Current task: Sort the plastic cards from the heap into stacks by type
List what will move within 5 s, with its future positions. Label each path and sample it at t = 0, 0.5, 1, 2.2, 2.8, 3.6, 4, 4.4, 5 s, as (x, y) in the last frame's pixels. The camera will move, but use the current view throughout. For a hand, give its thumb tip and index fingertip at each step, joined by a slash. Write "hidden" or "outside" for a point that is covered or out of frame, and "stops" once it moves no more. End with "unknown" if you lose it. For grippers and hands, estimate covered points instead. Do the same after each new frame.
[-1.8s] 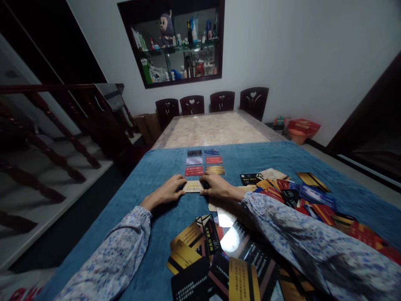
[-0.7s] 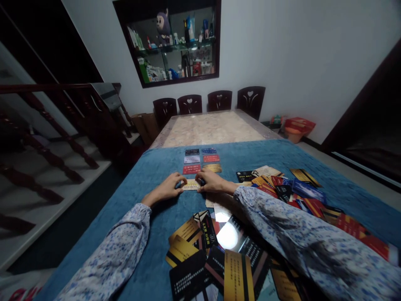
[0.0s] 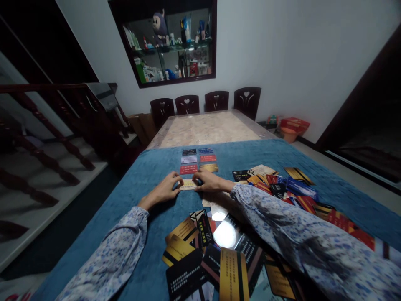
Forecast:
black card with white text: (185, 274) (185, 274) (185, 274) (190, 239) (195, 221) (194, 217) (195, 211) (194, 207) (190, 207)
left hand: (179, 189)/(183, 187) (180, 193)/(184, 188) (191, 271)/(194, 230) (184, 247)/(191, 227) (186, 226)/(188, 231) (184, 217)/(191, 217) (188, 217)/(194, 217) (186, 215)/(191, 210) (187, 218)/(184, 212)
right hand: (196, 191)/(193, 182) (197, 193)/(192, 185) (198, 206)/(193, 202) (198, 247)/(194, 229) (203, 226)/(197, 224) (206, 218)/(201, 221) (203, 214)/(204, 219) (200, 211)/(198, 210) (201, 210)/(198, 207)

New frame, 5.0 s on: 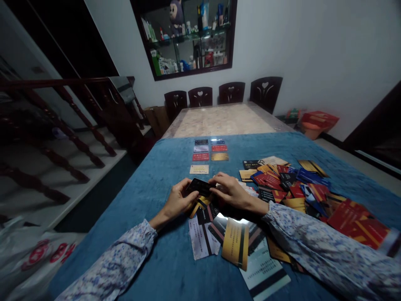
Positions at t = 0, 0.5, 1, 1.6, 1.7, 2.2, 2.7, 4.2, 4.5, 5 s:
black card with white text: (200, 186) (203, 185) (203, 180) (202, 168) (202, 163) (200, 144) (201, 138) (200, 139) (201, 139) (203, 138)
left hand: (199, 193)/(196, 189) (193, 193)/(197, 177) (192, 190)/(194, 173) (192, 176)/(198, 162) (192, 172)/(197, 158) (195, 151)/(197, 142) (195, 144)/(198, 139) (196, 145)/(197, 142) (194, 143)/(195, 137) (198, 142)/(200, 138)
right hand: (211, 188)/(208, 186) (213, 183)/(209, 182) (213, 187)/(207, 173) (212, 175)/(206, 161) (210, 171)/(205, 158) (207, 150)/(204, 141) (206, 142)/(204, 137) (208, 143)/(206, 142) (210, 141)/(206, 137) (226, 135)/(222, 136)

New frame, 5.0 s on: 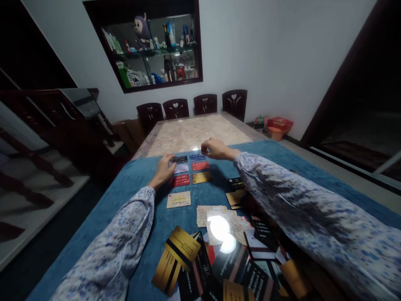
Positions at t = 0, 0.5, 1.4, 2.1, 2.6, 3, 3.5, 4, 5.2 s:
black and gold VIP card: (236, 183) (236, 183) (242, 182) (236, 187) (236, 191) (234, 189) (229, 193) (221, 189) (204, 193)
left hand: (175, 163)/(178, 158) (204, 180)/(210, 176) (232, 190)/(240, 184) (230, 195)/(234, 182) (231, 202)/(237, 186) (224, 196)/(233, 183) (219, 195)/(215, 183) (208, 198)/(213, 178) (197, 200)/(200, 190)
right hand: (206, 153)/(203, 154) (234, 170)/(233, 172) (248, 184)/(243, 179) (243, 185)/(235, 182) (241, 188)/(234, 186) (239, 184)/(234, 182) (237, 202)/(229, 181) (228, 199)/(220, 178) (214, 198)/(210, 188)

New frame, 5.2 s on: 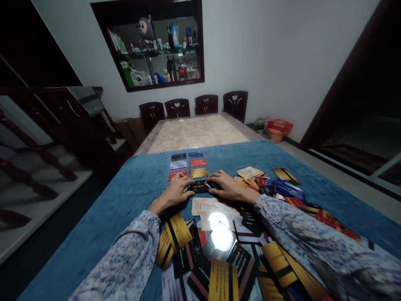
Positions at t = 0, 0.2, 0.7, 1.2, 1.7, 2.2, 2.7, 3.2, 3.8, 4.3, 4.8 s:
left hand: (194, 193)/(197, 184) (194, 193)/(197, 185) (194, 193)/(197, 186) (201, 197)/(204, 197) (208, 220)/(208, 219) (208, 252)/(209, 250) (226, 205)/(230, 199) (246, 183)/(246, 182) (226, 222)/(225, 216) (236, 215)/(238, 214) (302, 272)/(313, 263)
right hand: (209, 192)/(206, 183) (210, 191)/(205, 183) (210, 192)/(206, 183) (212, 191)/(210, 189) (216, 207)/(214, 211) (212, 234)/(213, 241) (246, 167)/(244, 164) (248, 180)/(239, 180) (227, 203)/(219, 204) (254, 188)/(245, 185) (259, 182)/(252, 179)

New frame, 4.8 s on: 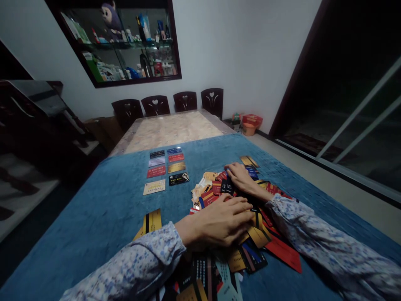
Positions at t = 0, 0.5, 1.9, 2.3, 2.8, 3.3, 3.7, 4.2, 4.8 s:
red card with gold text: hidden hidden (209, 203) (196, 201) (192, 198) (190, 193) (183, 188) (161, 174) (153, 170)
left hand: (248, 230)/(257, 222) (258, 202)/(258, 190) (202, 215)/(201, 217) (185, 206)/(187, 214) (181, 201)/(189, 197) (177, 196)/(186, 189) (179, 199)/(182, 178) (155, 184)/(159, 169) (148, 177)/(151, 171)
right hand: (227, 170)/(223, 168) (230, 154)/(225, 154) (211, 197)/(207, 197) (205, 206)/(199, 203) (205, 199)/(195, 192) (204, 194)/(190, 185) (198, 193)/(190, 178) (174, 180)/(166, 166) (164, 174)/(164, 168)

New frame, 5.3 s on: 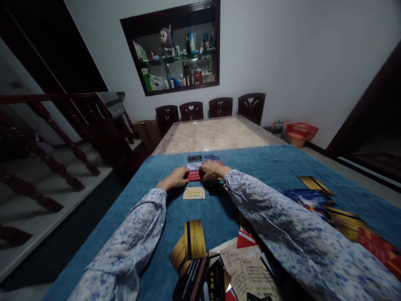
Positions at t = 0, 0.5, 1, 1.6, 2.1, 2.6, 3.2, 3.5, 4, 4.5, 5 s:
gold card with black stripe: (195, 239) (195, 239) (195, 239) (195, 239) (195, 239) (195, 239) (196, 246) (196, 242) (200, 219) (200, 217) (205, 209)
left hand: (187, 181)/(190, 177) (188, 183)/(190, 177) (186, 183)/(190, 180) (186, 182)/(191, 180) (187, 189)/(194, 181) (182, 210)/(192, 196) (188, 217)/(197, 218) (195, 221)/(197, 229) (194, 222)/(201, 220) (189, 221)/(199, 213) (200, 216)/(198, 214)
right hand: (204, 180)/(202, 175) (203, 181)/(202, 176) (202, 180)/(201, 175) (202, 180)/(201, 175) (205, 187)/(198, 179) (209, 224)/(192, 223) (201, 239)/(194, 240) (203, 235)/(199, 233) (211, 213)/(202, 216) (217, 215)/(205, 206) (206, 213)/(202, 205)

